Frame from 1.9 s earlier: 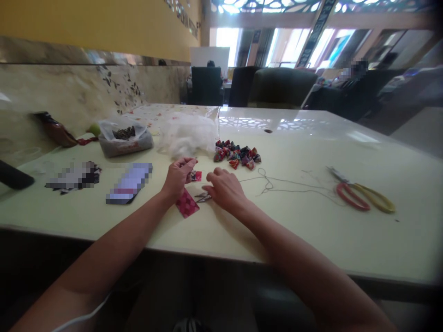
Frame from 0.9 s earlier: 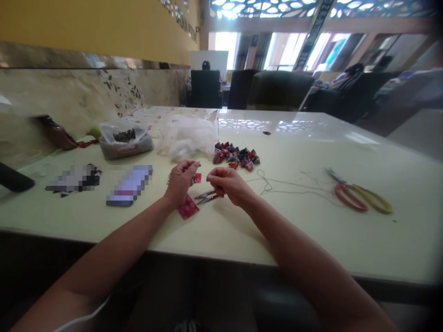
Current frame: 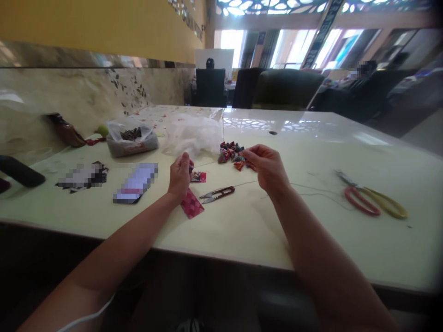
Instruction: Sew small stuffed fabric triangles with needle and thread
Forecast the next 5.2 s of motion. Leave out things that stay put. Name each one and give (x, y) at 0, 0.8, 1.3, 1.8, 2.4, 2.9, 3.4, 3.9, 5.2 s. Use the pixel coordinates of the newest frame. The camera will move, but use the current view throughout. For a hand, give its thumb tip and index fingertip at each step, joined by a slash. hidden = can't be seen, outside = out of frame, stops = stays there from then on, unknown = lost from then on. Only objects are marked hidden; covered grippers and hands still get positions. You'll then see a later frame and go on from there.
small dark patterned fabric triangle: (194, 164) (204, 178) (215, 169) (215, 172) (216, 175) (218, 177) (219, 180) (216, 177) (217, 172)
sewing needle with thread: (239, 154) (228, 163) (220, 169) (220, 170) (221, 171) hidden hidden hidden hidden
left hand: (189, 152)/(192, 166) (203, 162)/(207, 177) (219, 174)/(216, 163) (216, 174)/(213, 166) (216, 173)/(212, 173) (216, 178)/(216, 177) (217, 180)/(216, 182) (216, 174)/(210, 175) (213, 171)/(209, 167)
right hand: (241, 151)/(248, 155) (206, 182)/(211, 181) (220, 171)/(223, 175) (220, 172)/(223, 175) (220, 173)/(224, 175) (221, 171)/(223, 176) (224, 177)/(224, 181) (223, 171)/(221, 171) (223, 169)/(223, 174)

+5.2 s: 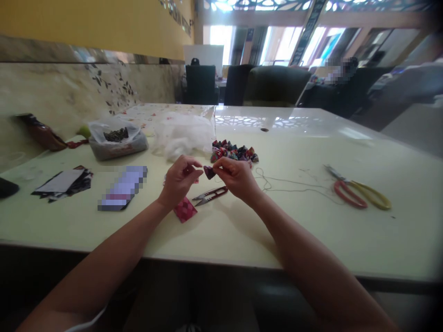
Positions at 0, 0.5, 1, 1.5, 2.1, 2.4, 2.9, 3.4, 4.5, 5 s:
sewing needle with thread: hidden hidden hidden hidden (209, 171) (215, 164) (223, 161) (219, 162) (211, 170) (210, 169)
left hand: (204, 172)/(200, 168) (207, 176)/(207, 175) (207, 176)/(201, 178) (206, 174)/(202, 174) (207, 173)/(204, 173) (203, 169)/(200, 169) stops
right hand: (215, 170)/(215, 175) (215, 173)/(212, 178) (212, 174)/(212, 181) (209, 174)/(209, 175) (210, 171)/(212, 172) (218, 163)/(220, 168) (225, 154)/(230, 160) (220, 160)/(225, 165) (214, 171)/(216, 176) (215, 171)/(217, 177)

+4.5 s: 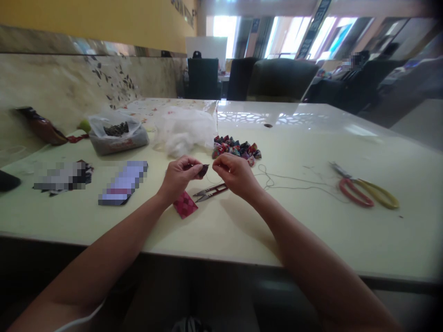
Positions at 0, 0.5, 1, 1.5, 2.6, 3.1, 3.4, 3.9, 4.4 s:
small dark patterned fabric triangle: (203, 171) (204, 171) (205, 173) (205, 173) (207, 175) (206, 178) (206, 179) (207, 183) hidden
left hand: (204, 166)/(200, 167) (206, 167)/(202, 168) (207, 169)/(203, 170) (207, 169)/(203, 170) (206, 172)/(206, 171) (207, 172)/(205, 173) (207, 172)/(205, 173) (214, 176)/(208, 178) (211, 180)/(207, 181)
right hand: (215, 166)/(217, 172) (216, 167)/(218, 173) (215, 168)/(217, 174) (216, 166)/(218, 172) (214, 169)/(216, 172) (211, 171)/(214, 175) (212, 170)/(215, 175) (208, 173)/(208, 180) (207, 171)/(210, 178)

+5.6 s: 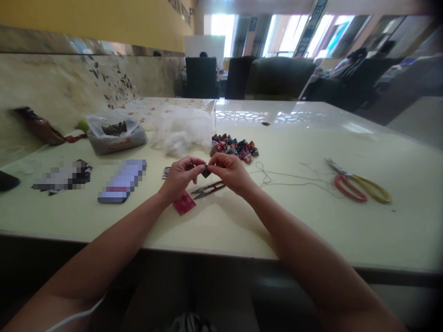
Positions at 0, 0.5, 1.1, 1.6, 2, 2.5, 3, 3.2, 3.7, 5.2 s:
sewing needle with thread: (208, 165) (208, 163) (212, 154) (208, 163) (208, 164) (208, 166) stops
right hand: (207, 167)/(211, 171) (207, 165)/(211, 170) (213, 156)/(212, 160) (209, 164)/(209, 168) (208, 164)/(208, 169) (210, 165)/(211, 171) (209, 166)/(211, 172) (209, 164)/(210, 170) (209, 166)/(211, 170) (211, 167)/(214, 171)

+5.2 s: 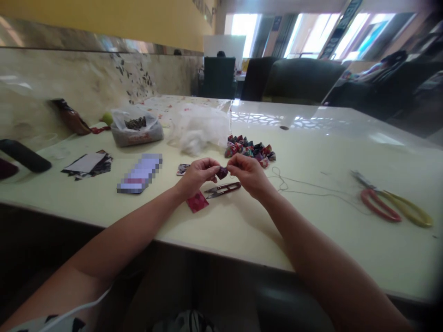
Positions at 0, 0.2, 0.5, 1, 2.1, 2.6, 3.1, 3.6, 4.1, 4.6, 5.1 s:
sewing needle with thread: (226, 167) hidden hidden hidden (224, 168) (236, 155) (223, 165) stops
right hand: (227, 168)/(230, 172) (222, 168)/(222, 170) (221, 169)/(220, 176) (217, 174)/(213, 181) (224, 170)/(227, 176) (238, 155)/(238, 160) (224, 165)/(225, 171) stops

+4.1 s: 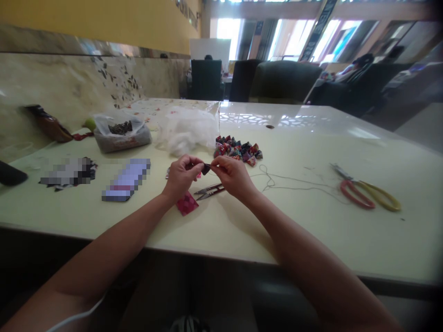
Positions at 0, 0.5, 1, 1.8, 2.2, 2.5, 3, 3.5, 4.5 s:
small dark patterned fabric triangle: (206, 169) (207, 170) (208, 170) (210, 175) (210, 177) (210, 177) (209, 174) (208, 174) (206, 172)
left hand: (204, 165)/(202, 165) (207, 167)/(203, 167) (206, 167)/(204, 167) (209, 172)/(208, 172) (210, 174)/(207, 173) (210, 175)/(207, 173) (209, 171)/(205, 171) (209, 170)/(205, 171) (205, 166)/(201, 167)

